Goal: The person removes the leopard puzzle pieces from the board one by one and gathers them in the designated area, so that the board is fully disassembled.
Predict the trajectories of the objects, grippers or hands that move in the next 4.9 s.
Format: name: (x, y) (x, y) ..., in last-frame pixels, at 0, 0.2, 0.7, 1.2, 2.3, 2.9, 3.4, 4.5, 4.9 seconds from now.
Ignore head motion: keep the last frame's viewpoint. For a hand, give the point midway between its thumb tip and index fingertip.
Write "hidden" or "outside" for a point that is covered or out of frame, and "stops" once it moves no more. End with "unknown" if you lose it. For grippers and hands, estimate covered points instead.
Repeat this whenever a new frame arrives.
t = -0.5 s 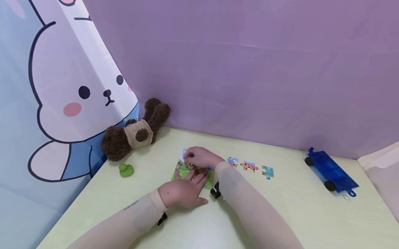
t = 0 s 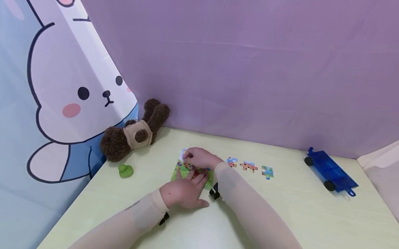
green puzzle piece with leopard cheek: (183, 164) (183, 164) (183, 164) (184, 163) (186, 161) (202, 154) (225, 155) (233, 176) (233, 177)
right hand: (182, 160) (182, 160) (182, 160) (181, 160) (184, 153) (200, 149) (223, 151) (229, 172) (228, 174)

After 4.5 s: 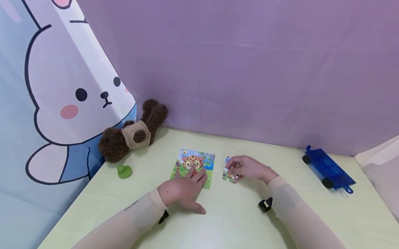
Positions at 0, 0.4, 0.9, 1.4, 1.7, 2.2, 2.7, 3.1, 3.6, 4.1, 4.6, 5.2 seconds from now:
right hand: (227, 171) (226, 173) (227, 175) (224, 169) (214, 157) (194, 158) (193, 161) (194, 162) (194, 161) (193, 160) (194, 158) (195, 155)

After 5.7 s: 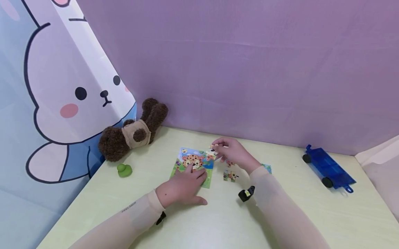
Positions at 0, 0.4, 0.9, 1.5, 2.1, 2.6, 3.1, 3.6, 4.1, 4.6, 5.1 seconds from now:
puzzle piece with leopard nose: (213, 153) (234, 153) (247, 159) (249, 168) (248, 178) stops
right hand: (212, 147) (232, 148) (245, 153) (248, 162) (244, 172) (245, 174) (246, 176) (248, 176) (235, 159) (209, 161) (201, 157)

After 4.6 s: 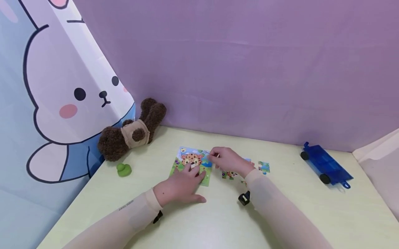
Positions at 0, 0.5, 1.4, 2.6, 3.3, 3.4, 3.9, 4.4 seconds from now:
blue and green puzzle piece with leopard tail: (206, 165) (206, 165) (206, 165) (205, 166) (204, 164) (205, 163) (210, 161) (234, 162)
right hand: (207, 159) (200, 156) (198, 165) (198, 164) (201, 159) (202, 157) (211, 155) (234, 158)

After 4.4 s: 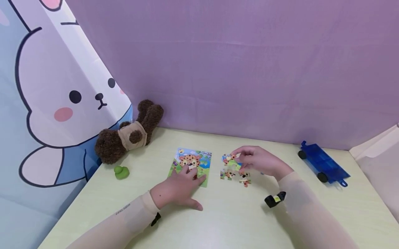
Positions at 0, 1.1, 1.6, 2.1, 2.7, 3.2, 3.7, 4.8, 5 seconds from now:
blue and green puzzle piece with leopard tail: (233, 163) (264, 183) stops
right hand: (232, 158) (259, 180) (263, 181) (263, 180) (260, 170) (229, 158) (199, 155) (177, 166) (176, 166)

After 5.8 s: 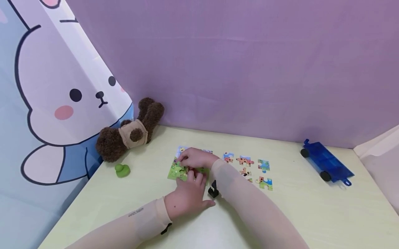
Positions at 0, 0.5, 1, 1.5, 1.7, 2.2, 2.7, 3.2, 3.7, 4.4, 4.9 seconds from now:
green grass corner puzzle piece: (177, 172) (177, 171) (178, 169) (182, 164) (185, 161) (210, 157) (228, 177) (227, 187) (226, 190) stops
right hand: (177, 165) (177, 166) (177, 165) (183, 158) (186, 155) (210, 152) (228, 170) (228, 181) (224, 184) (224, 185) (223, 177)

